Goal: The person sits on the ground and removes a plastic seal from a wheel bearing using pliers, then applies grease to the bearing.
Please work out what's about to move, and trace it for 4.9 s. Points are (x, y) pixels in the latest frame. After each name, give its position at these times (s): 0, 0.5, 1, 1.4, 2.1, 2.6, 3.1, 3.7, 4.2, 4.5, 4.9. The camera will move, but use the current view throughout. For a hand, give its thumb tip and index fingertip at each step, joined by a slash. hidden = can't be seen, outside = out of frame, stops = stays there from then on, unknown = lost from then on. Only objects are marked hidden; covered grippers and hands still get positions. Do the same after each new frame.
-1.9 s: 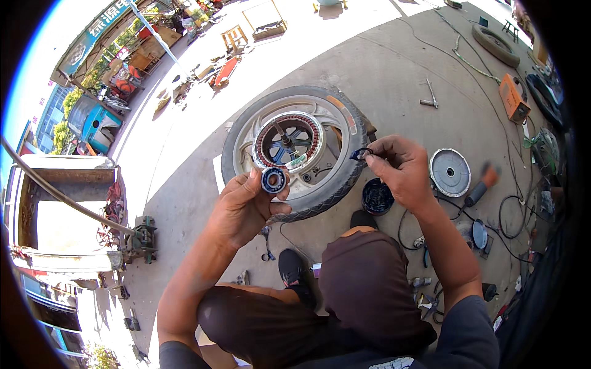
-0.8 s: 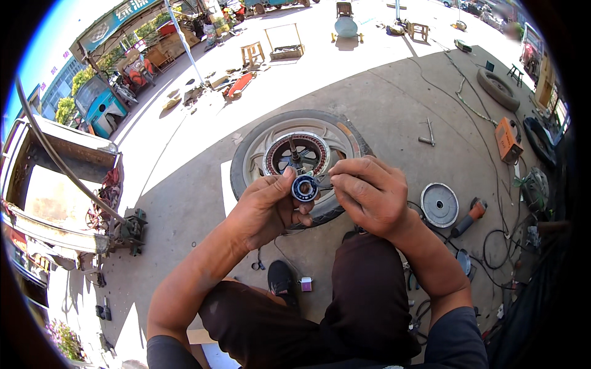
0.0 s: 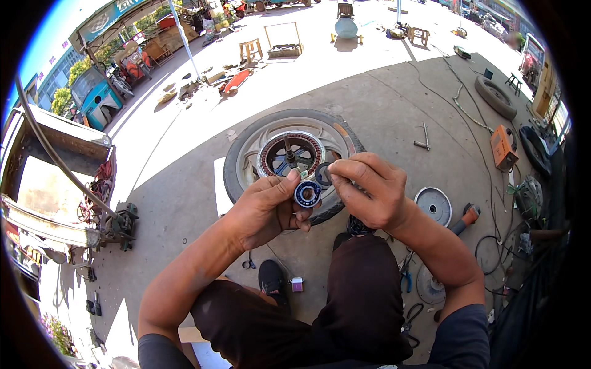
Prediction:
steel ball bearing with blue grease: (307, 194) (309, 194) (308, 193) (306, 188) (306, 183) (305, 182) (304, 182) (310, 185) (308, 181) stops
black bearing seal ring: (324, 174) (326, 185) (321, 193) (319, 194) (325, 176) (321, 183) (323, 187) (323, 177) (320, 190) (331, 173) (330, 178)
left hand: (291, 167)/(312, 191) (294, 168)/(312, 193) (292, 169)/(310, 193) (289, 166)/(305, 186) (289, 168)/(307, 179) (288, 169)/(308, 180) (286, 168)/(305, 179) (292, 170)/(310, 180) (290, 169)/(307, 178) (293, 174)/(309, 174) (296, 176)/(312, 174)
right hand: (345, 184)/(343, 178) (346, 183)/(343, 175) (345, 195)/(334, 187) (341, 200)/(333, 191) (338, 184)/(342, 179) (337, 193)/(334, 184) (347, 199)/(340, 187) (339, 180)/(337, 174) (336, 192)/(337, 184) (343, 180)/(343, 173) (341, 186)/(343, 180)

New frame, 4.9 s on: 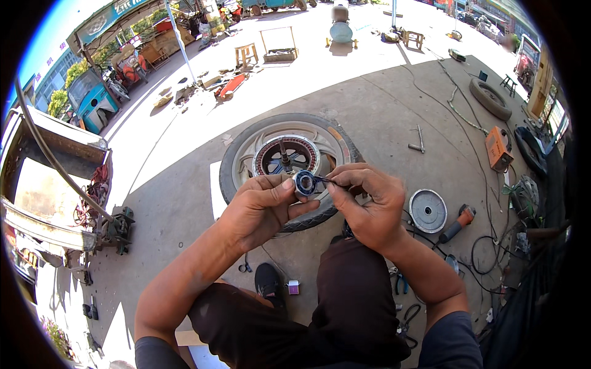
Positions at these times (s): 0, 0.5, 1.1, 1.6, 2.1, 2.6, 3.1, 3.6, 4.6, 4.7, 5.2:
black bearing seal ring: (324, 180) (315, 186) (316, 187) (319, 175) (324, 180) (327, 178) (320, 183) (312, 190) (317, 189) (317, 188) (323, 173)
left hand: (291, 178)/(307, 176) (285, 175)/(302, 178) (282, 172)/(296, 180) (288, 174)/(301, 180) (284, 170)/(301, 176) (279, 166)/(295, 174) (281, 178)/(301, 175) (284, 182)/(302, 177) (287, 187)/(302, 181) (286, 187)/(301, 182) (285, 182)/(301, 185)
right hand: (335, 188)/(338, 182) (330, 200)/(328, 190) (337, 202)/(332, 191) (335, 182)/(333, 175) (334, 189)/(335, 183) (335, 183)/(332, 180) (330, 181)/(323, 182) (321, 188)/(316, 191) (329, 186)/(324, 191) (329, 186)/(325, 190) (334, 181)/(336, 176)

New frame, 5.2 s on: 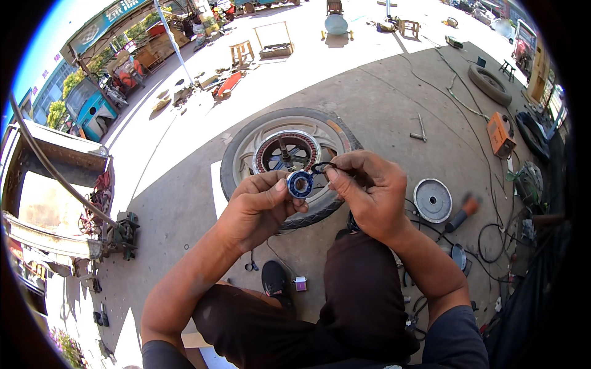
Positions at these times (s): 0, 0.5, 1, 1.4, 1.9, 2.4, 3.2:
steel ball bearing with blue grease: (300, 184) (296, 180) (296, 173) stops
black bearing seal ring: (323, 168) (312, 186) (307, 186) (311, 191) (329, 165) (317, 168) (310, 186)
right hand: (334, 176)/(337, 170) (337, 197)/(330, 184) (331, 202)/(324, 190) (326, 198)/(326, 189) (341, 171)/(343, 163) (333, 173)/(335, 167) (331, 198)/(326, 189)

